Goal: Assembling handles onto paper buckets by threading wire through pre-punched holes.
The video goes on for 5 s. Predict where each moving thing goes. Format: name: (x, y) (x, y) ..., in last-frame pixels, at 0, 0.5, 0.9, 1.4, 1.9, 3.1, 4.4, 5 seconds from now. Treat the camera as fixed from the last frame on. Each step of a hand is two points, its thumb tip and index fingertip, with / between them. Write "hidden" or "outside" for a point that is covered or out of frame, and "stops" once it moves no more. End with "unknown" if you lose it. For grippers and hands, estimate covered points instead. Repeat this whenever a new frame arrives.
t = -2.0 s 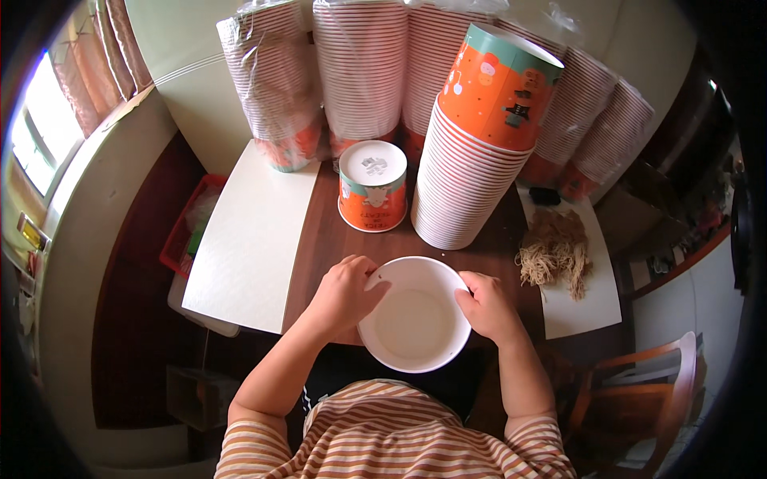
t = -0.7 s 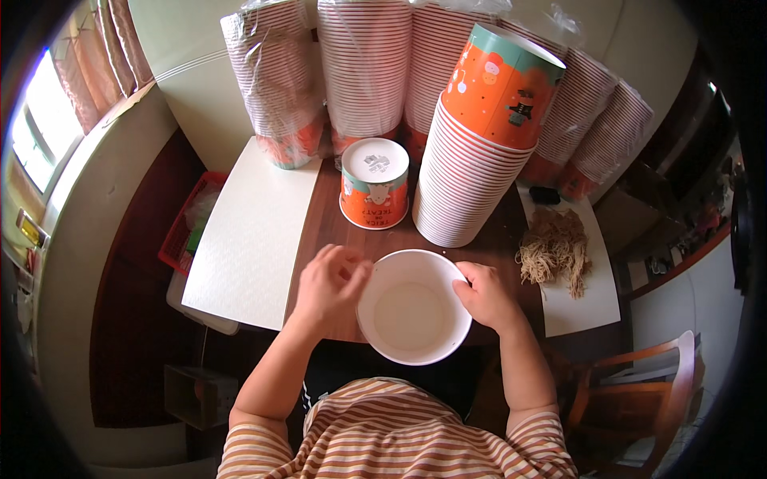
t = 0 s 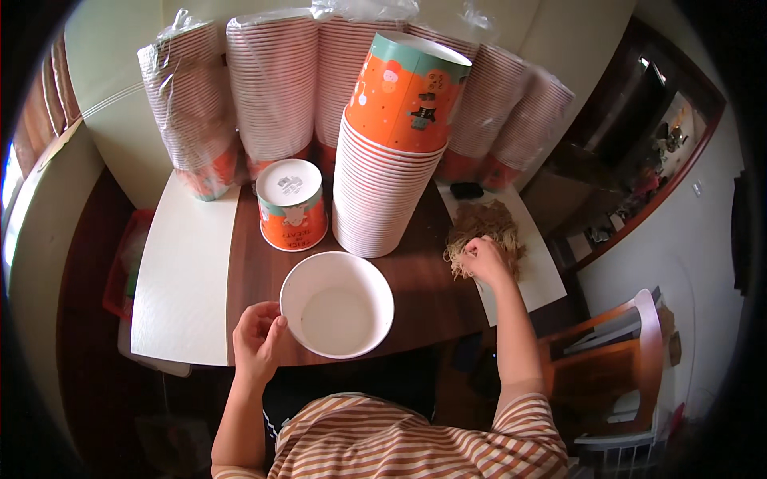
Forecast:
piece of tan twine: hidden (485, 228) (534, 186) (431, 283) (383, 332) (368, 361) (374, 331) (380, 332)
left hand: (282, 317)/(278, 306) (270, 315)/(266, 309) (283, 295)/(281, 281) (390, 327)/(411, 336) (368, 354)/(375, 381) (360, 367)/(364, 365) (279, 289)/(280, 279) (285, 288)/(291, 278)
right hand: (462, 255)/(468, 254) (494, 204)/(493, 209) (541, 127)/(538, 137) (458, 259)/(454, 268) (385, 368)/(365, 302) (379, 364)/(373, 358) (312, 286)/(315, 290) (307, 281)/(311, 285)

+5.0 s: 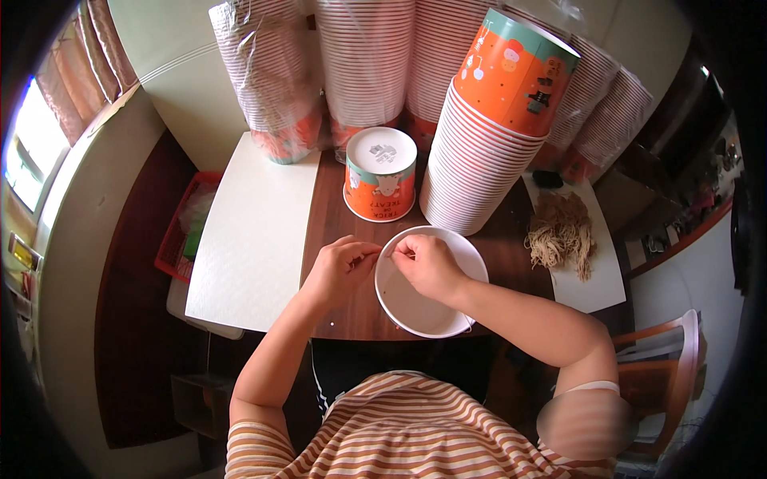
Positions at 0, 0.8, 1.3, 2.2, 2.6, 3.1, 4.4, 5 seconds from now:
orange paper bucket with white interior: (430, 285) (443, 282) (464, 282) (460, 252) (458, 254) (459, 255) (448, 250) (447, 249)
piece of tan twine: (461, 314) (394, 276) (437, 324) (439, 320) (438, 323) (439, 316) (422, 317) (425, 319)
left hand: (371, 259)/(378, 250) (377, 277)/(380, 272) (381, 325)/(385, 330) (431, 342)/(433, 335) (424, 347)/(425, 335) (429, 325)/(437, 311) (410, 316)/(413, 318) (416, 323)/(413, 311)
right hand: (394, 254)/(397, 258) (391, 270)/(392, 274) (444, 353)/(448, 341) (438, 336)/(442, 330) (439, 338)/(443, 333) (445, 335)/(449, 330) (429, 314)/(419, 312) (432, 312)/(423, 312)

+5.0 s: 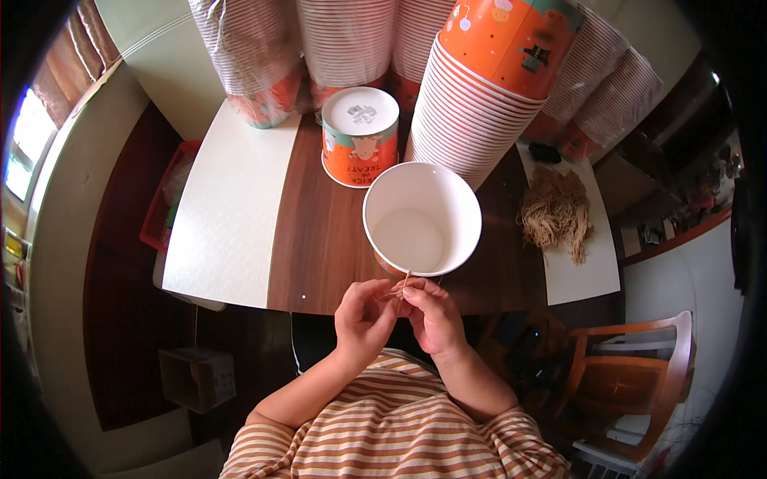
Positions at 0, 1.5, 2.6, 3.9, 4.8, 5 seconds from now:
left hand: (391, 301)/(388, 287) (380, 292)/(381, 290) (389, 292)/(386, 287) (380, 298)/(382, 301) (386, 311)/(385, 312) (388, 315)/(386, 314)
right hand: (409, 289)/(400, 288) (413, 287)/(410, 281) (406, 290)/(406, 287) (409, 288)/(408, 287) (397, 286)/(396, 287) (406, 271)/(403, 272)

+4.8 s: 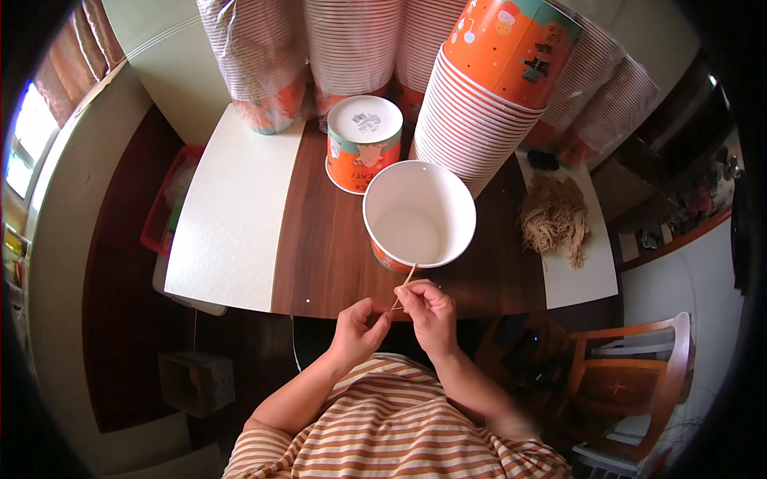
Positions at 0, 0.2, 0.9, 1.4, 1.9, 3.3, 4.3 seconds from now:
orange paper bucket with white interior: (418, 217) (416, 217) (409, 212) (408, 210) (427, 255) (435, 257) (435, 257)
piece of tan twine: (399, 299) (398, 301) (402, 300) (404, 299) (407, 331) (443, 359) (414, 353)
left hand: (389, 315)/(388, 315) (390, 318)/(388, 317) (399, 325)/(394, 322) (397, 323)/(396, 318) (353, 362)/(362, 360) (397, 374)/(403, 387) (410, 336)/(423, 361)
right hand: (400, 290)/(399, 291) (409, 275)/(406, 276) (407, 262)/(409, 269) (412, 274)/(433, 268) (461, 275)/(474, 271) (512, 307)/(493, 339) (418, 361)/(415, 334)

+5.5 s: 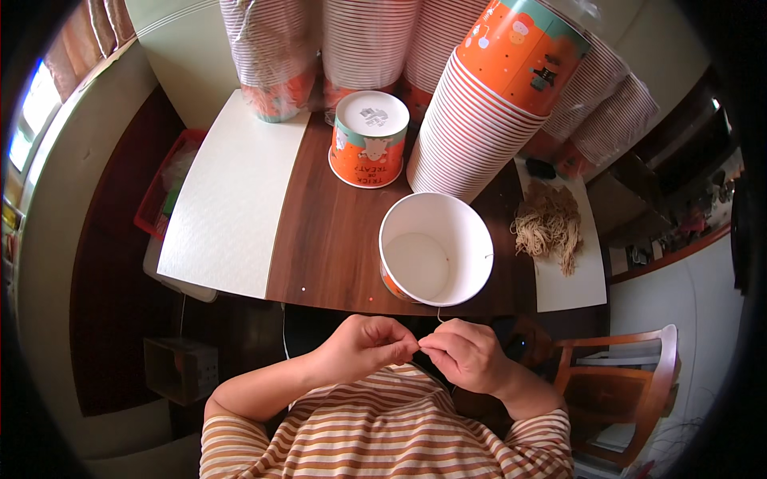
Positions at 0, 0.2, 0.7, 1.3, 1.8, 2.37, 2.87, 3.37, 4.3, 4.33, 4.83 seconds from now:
orange paper bucket with white interior: (435, 250) (435, 250) (435, 250) (435, 250) (435, 250) (435, 250) (435, 250) (436, 254) (416, 249) stops
piece of tan twine: (434, 326) (439, 324) (444, 324) (438, 336) (447, 295) (446, 295) (444, 296) (447, 299) (410, 302) (409, 302) (388, 297)
left hand: (410, 349)/(413, 348) (414, 350)/(414, 345) (414, 355)/(423, 344) (413, 347)/(426, 339) (362, 243)/(370, 228) (367, 242)/(372, 232) (368, 242)/(372, 233) (369, 252)/(369, 244) (370, 309)/(370, 314) (370, 304)/(370, 312) (378, 306)/(382, 302)
right hand: (428, 348)/(428, 340) (431, 346)/(431, 342) (436, 349)/(439, 343) (442, 341)/(434, 339) (402, 236)/(405, 243) (393, 237)/(397, 242) (389, 235)/(392, 240) (383, 244)/(387, 246) (429, 308)/(437, 298) (427, 308)/(434, 298) (393, 253)/(402, 247)

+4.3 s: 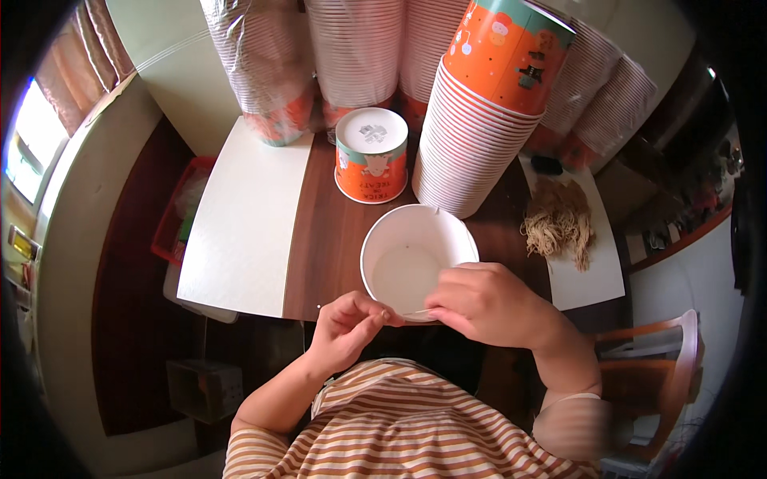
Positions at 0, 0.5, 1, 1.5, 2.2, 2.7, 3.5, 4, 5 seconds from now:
orange paper bucket with white interior: (419, 262) (422, 265) (427, 264) (411, 266) (376, 257) (367, 254) (370, 256) (348, 262) (347, 257)
piece of tan twine: (417, 313) (398, 309) (442, 249) (436, 260) (383, 264) (375, 261) (376, 261) (354, 264) (349, 262)
left hand: (380, 317)/(381, 324) (388, 318)/(392, 314) (387, 320)/(389, 317) (374, 332)/(373, 330) (369, 330)/(361, 327) (369, 330)/(363, 325) (369, 332)/(366, 327) (360, 329)/(362, 326) (357, 326)/(359, 320)
right hand: (434, 317)/(440, 307) (398, 267)/(406, 260) (406, 317)/(406, 311) (399, 339)/(400, 332) (385, 327)/(382, 317) (386, 321)/(377, 317) (381, 320)/(376, 316) (378, 320)/(377, 317) (373, 318)/(373, 314)

